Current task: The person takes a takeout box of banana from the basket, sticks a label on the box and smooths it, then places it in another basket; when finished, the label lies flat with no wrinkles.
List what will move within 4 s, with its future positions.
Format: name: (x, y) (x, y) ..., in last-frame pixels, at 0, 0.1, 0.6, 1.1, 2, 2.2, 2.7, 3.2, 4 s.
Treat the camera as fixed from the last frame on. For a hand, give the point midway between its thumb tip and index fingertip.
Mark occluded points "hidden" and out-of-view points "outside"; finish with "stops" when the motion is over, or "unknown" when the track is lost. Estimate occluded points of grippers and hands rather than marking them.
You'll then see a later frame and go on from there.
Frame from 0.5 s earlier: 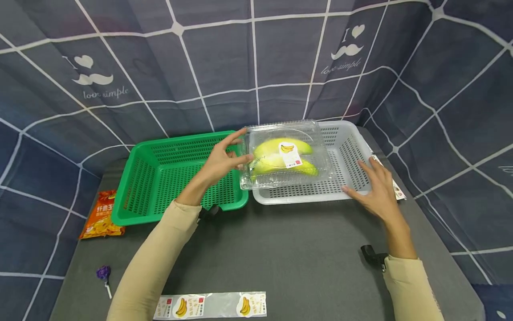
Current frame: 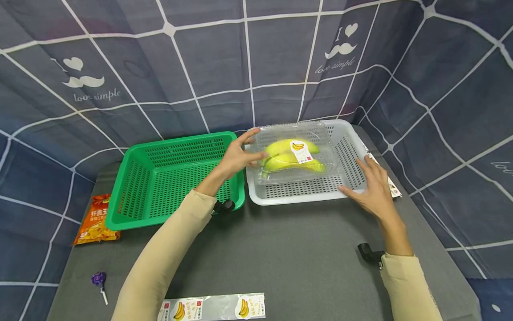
left hand: (262, 140) (264, 141) (274, 144) (279, 149) (273, 161) (274, 164) (272, 165) (274, 164) (256, 179)

